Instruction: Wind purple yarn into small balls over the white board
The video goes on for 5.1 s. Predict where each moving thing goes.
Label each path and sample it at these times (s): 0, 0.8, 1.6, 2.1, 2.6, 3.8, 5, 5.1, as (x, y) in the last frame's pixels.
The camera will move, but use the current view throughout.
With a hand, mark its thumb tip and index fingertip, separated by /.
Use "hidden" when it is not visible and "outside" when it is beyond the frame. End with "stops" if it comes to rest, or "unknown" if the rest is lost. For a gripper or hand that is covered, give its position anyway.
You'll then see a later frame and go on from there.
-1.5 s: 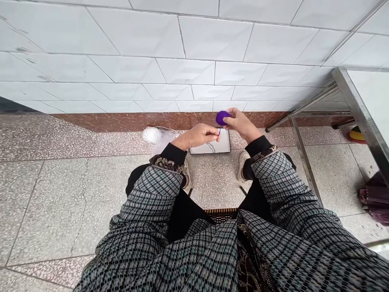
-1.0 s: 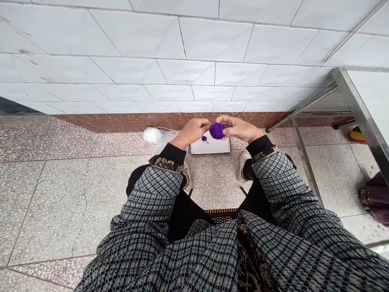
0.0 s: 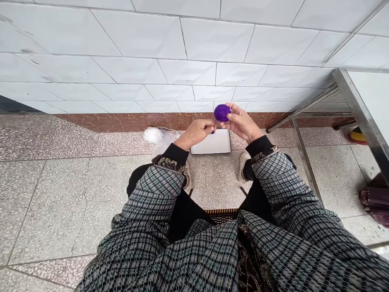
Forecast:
large purple yarn ball: (222, 113) (225, 115) (218, 133) (225, 114) (218, 138) (220, 116) (218, 136) (220, 127)
small purple yarn ball: (213, 132) (223, 142) (220, 149) stops
left hand: (213, 128)/(214, 133) (218, 137)/(218, 141) (213, 128)/(215, 132) (219, 136)/(219, 140) (209, 125)/(211, 128) unknown
right hand: (223, 116)/(223, 109) (220, 116)/(227, 110) (217, 138)/(218, 128) (221, 115)/(228, 109) (220, 144)/(215, 135) (220, 116)/(222, 111) (219, 138)/(216, 128) (221, 130)/(219, 121)

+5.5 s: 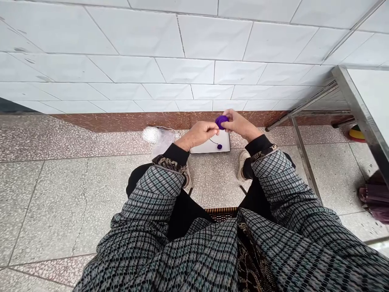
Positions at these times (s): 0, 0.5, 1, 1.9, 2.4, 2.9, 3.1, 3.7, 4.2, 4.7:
large purple yarn ball: (222, 122) (229, 104) (222, 115) (225, 114) (222, 120) (219, 132) (216, 139) (221, 124) (216, 126) (216, 140)
small purple yarn ball: (219, 146) (211, 149) (203, 149) (210, 145) (214, 143) (213, 140) hidden hidden hidden (200, 144)
left hand: (216, 132)/(217, 137) (217, 134)/(217, 138) (209, 123)/(210, 129) (218, 139)/(218, 144) (211, 131)/(211, 136) (214, 133)/(214, 137) (211, 130)/(212, 134) (216, 133)/(216, 137) (209, 127)/(210, 131) (208, 126)/(209, 130)
right hand: (218, 126)/(222, 118) (225, 106)/(230, 103) (222, 119)/(222, 111) (220, 114)/(229, 111) (222, 125)/(223, 117) (219, 137)/(217, 128) (220, 144)/(215, 136) (219, 129)/(224, 120) (217, 129)/(218, 119) (219, 143)/(217, 134)

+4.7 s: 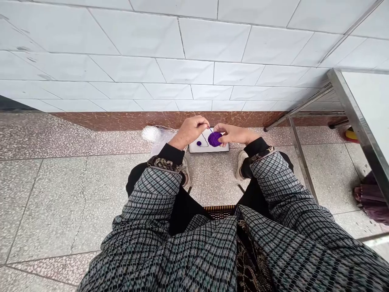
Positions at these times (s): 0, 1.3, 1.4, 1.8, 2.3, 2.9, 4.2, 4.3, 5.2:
large purple yarn ball: (215, 140) (222, 116) (221, 121) (222, 122) (217, 138) (216, 140) (218, 132) (215, 135) (215, 131)
left hand: (206, 126)/(208, 130) (215, 140)/(216, 145) (215, 139)/(216, 144) (207, 125)/(209, 130) (207, 127)/(209, 132) (207, 128)/(208, 132) (210, 130)/(211, 133) (207, 127)/(208, 131) (206, 126)/(208, 130)
right hand: (218, 143)/(215, 133) (219, 115)/(226, 112) (217, 123)/(224, 117) (222, 128)/(219, 118) (219, 142)/(215, 131) (219, 143)/(214, 131) (219, 137)/(216, 127) (219, 140)/(213, 131) (217, 133)/(214, 124)

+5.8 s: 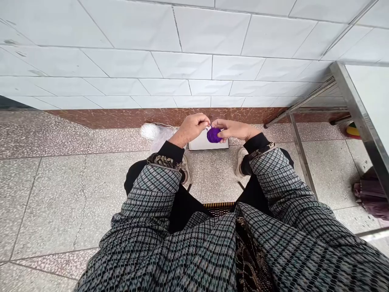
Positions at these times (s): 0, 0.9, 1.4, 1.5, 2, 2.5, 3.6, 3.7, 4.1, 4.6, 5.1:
large purple yarn ball: (214, 135) (229, 100) (214, 137) (218, 122) (215, 134) (221, 110) (217, 127) (214, 135) (221, 110) (219, 117) (215, 135)
small purple yarn ball: hidden (208, 147) (218, 145) (218, 143) (206, 146) (200, 147) (196, 147) (197, 147) (207, 147) (213, 145) (225, 144)
left hand: (207, 123)/(208, 128) (213, 133)/(213, 137) (207, 124)/(209, 128) (207, 123)/(208, 128) (209, 127)/(212, 131) (212, 133)/(212, 137) (210, 128)/(212, 131) (206, 123)/(209, 126) (214, 135)/(215, 138) (208, 124)/(210, 128) (208, 126)/(210, 129)
right hand: (216, 136)/(214, 127) (222, 106)/(226, 100) (218, 139)/(213, 128) (220, 126)/(218, 116) (216, 138)/(215, 128) (218, 116)/(222, 107) (216, 132)/(216, 121) (216, 138)/(213, 128) (217, 114)/(224, 107) (220, 122)/(217, 112) (217, 139)/(215, 129)

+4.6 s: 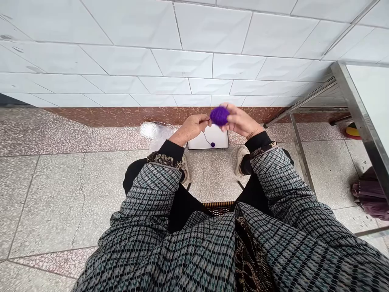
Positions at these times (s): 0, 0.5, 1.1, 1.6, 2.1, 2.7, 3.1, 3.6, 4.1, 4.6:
large purple yarn ball: (219, 116) (215, 134) (221, 114) (215, 121) (216, 131) (220, 117) (221, 111) (216, 130) (225, 106) (221, 115)
small purple yarn ball: (213, 144) (225, 143) (224, 136) (218, 133) (217, 134) (217, 135) (217, 136) (220, 139) (223, 142) (221, 145)
left hand: (208, 124)/(210, 128) (209, 125)/(210, 128) (215, 136)/(216, 140) (207, 121)/(208, 125) (209, 125)/(211, 128) (214, 133)/(215, 137) (207, 123)/(208, 128) (209, 126)/(210, 130) (215, 134)/(215, 139) (207, 124)/(207, 128)
right hand: (221, 121)/(218, 112) (217, 138)/(215, 128) (218, 116)/(225, 110) (215, 121)/(215, 114) (213, 131)/(214, 124) (216, 120)/(222, 112) (219, 111)/(219, 107) (216, 133)/(216, 125) (219, 106)/(225, 104) (218, 116)/(216, 110)

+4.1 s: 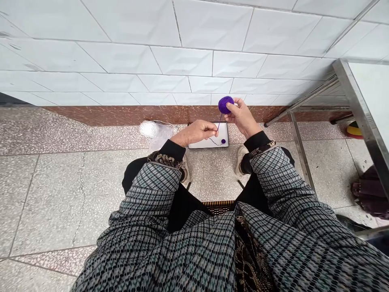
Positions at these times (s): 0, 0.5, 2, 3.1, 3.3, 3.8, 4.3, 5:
large purple yarn ball: (226, 105) (221, 114) (224, 111) (221, 124) (220, 126) (223, 103) (224, 107) (218, 121)
small purple yarn ball: (223, 141) (221, 144) (192, 152) (204, 146) (204, 141) stops
left hand: (215, 133)/(215, 137) (207, 123)/(207, 127) (210, 123)/(211, 129) (218, 116)/(217, 122) (208, 110)/(209, 116) (219, 126)/(218, 131) (211, 117)/(211, 122) (210, 115)/(211, 120)
right hand: (219, 104)/(225, 102) (218, 114)/(216, 109) (226, 110)/(222, 106) unknown

